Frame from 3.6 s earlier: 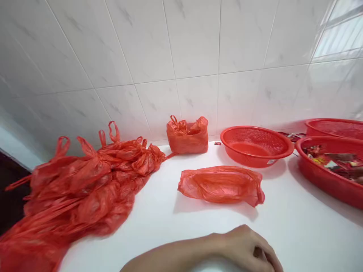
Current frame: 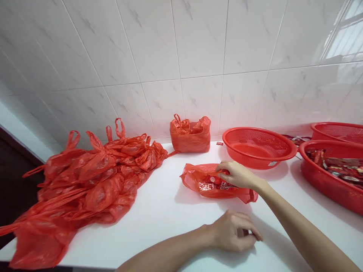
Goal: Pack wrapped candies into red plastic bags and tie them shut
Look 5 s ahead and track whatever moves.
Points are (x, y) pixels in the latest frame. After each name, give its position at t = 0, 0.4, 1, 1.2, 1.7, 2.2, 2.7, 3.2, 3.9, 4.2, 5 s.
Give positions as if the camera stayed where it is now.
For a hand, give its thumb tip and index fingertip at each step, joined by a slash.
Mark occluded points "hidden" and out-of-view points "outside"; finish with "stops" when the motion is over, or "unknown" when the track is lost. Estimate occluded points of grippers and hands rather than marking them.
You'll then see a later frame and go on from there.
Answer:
left hand: (256, 240)/(264, 244) (213, 181)/(217, 183) (216, 176)/(216, 175) (215, 175)/(213, 175) (211, 184)/(211, 173) (215, 188)/(217, 177) (205, 182)/(213, 177) (209, 185)/(210, 172) (214, 180)/(210, 173) (214, 178)/(213, 179) (204, 181)/(204, 171)
right hand: (220, 173)/(217, 176) (218, 169)/(213, 172) (219, 177)/(215, 165) (217, 176)/(217, 164) (222, 174)/(223, 175) (230, 175)/(228, 178) (219, 183)/(213, 173) (219, 182)/(214, 173) (217, 175)/(219, 180) (217, 176)/(217, 180) (228, 184)/(224, 180)

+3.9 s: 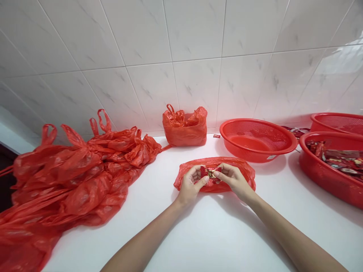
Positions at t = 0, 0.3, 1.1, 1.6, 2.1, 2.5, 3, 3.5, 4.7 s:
handful of wrapped candies: (210, 176) (209, 177) (211, 176) (211, 179) (212, 178) (211, 176) (215, 181) (216, 176) (217, 177)
left hand: (210, 177)/(206, 169) (210, 175)/(209, 175) (199, 177)/(200, 166) (198, 186)/(200, 171) (199, 186)/(202, 174) (199, 186)/(205, 173) (208, 186)/(214, 179) (208, 171)/(214, 172) (219, 179)/(219, 173)
right hand: (214, 173)/(215, 177) (213, 173)/(213, 177) (225, 179)/(220, 175) (226, 185)/(224, 184) (226, 183)/(223, 181) (226, 177)/(223, 177) (223, 176)/(217, 171) (223, 176)/(217, 172) (220, 173)/(220, 171)

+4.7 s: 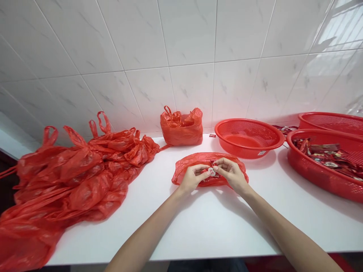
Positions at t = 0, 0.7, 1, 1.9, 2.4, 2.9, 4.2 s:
red plastic bag: (210, 169) (210, 169) (210, 169) (206, 168) (208, 165) (189, 233) (207, 185)
left hand: (213, 172)/(213, 168) (203, 169)/(202, 160) (200, 173)/(207, 173) (178, 171)/(182, 164) (167, 134)/(165, 127) (203, 139)/(200, 119) (182, 152)/(174, 129)
right hand: (213, 167)/(214, 166) (213, 165)/(212, 168) (219, 166)/(216, 164) (234, 183)/(230, 171) (250, 140)/(250, 137) (207, 132)/(211, 128) (239, 141)/(233, 147)

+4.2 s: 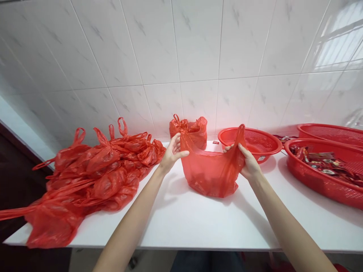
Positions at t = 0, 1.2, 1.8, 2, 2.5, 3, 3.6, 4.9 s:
red plastic bag: (210, 172) (214, 166) (212, 179) (212, 179) (211, 178) (209, 177) (214, 178) (204, 164)
left hand: (190, 151)/(184, 133) (194, 138)/(196, 137) (217, 148)/(220, 151) (214, 147)/(215, 150) (213, 147)/(208, 158) (210, 145)/(211, 154) (205, 152)/(203, 150) (204, 142)/(201, 133)
right hand: (238, 142)/(233, 148) (238, 137)/(236, 144) (213, 145)/(220, 156) (214, 149)/(221, 159) (217, 156)/(214, 155) (217, 159)/(215, 150) (226, 154)/(224, 159) (215, 142)/(220, 144)

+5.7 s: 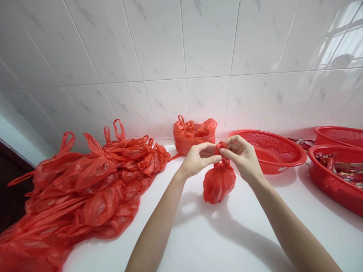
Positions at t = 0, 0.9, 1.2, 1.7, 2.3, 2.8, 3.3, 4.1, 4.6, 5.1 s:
red plastic bag: (219, 181) (218, 183) (224, 182) (222, 185) (231, 189) (233, 189) (215, 186) (128, 156) (132, 151) (132, 151)
left hand: (224, 157)/(221, 150) (223, 150)/(221, 154) (221, 147)/(222, 158) (229, 152)/(226, 159) (238, 175)/(236, 172) (246, 180)/(238, 176) (223, 171)/(221, 169) (137, 143)/(129, 143) (170, 153)/(167, 140) (201, 182)/(207, 179)
right hand: (218, 149)/(227, 147) (225, 147)/(232, 147) (229, 145)/(232, 145) (223, 159)/(225, 143) (244, 139)/(245, 133) (262, 134)/(262, 127) (247, 141)/(244, 132) (252, 139)/(250, 136) (231, 165)/(224, 150) (221, 187)/(211, 160)

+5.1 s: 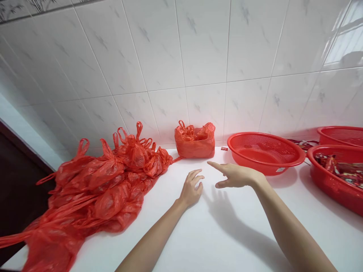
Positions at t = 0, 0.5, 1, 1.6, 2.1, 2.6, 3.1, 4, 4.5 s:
red bag stuffed with spare bags: (195, 142) (195, 142) (195, 142) (195, 142) (192, 152) (194, 159) stops
red plastic bag: hidden hidden hidden (199, 126) (211, 149) (224, 194) (223, 197) (225, 206) (225, 202)
left hand: (199, 183)/(205, 180) (198, 182)/(203, 179) (193, 142)/(199, 140) (195, 127)/(197, 122) (205, 154)/(203, 145) (216, 184)/(215, 177) (225, 194)/(221, 179) (207, 177)/(212, 181) (211, 191)/(213, 181)

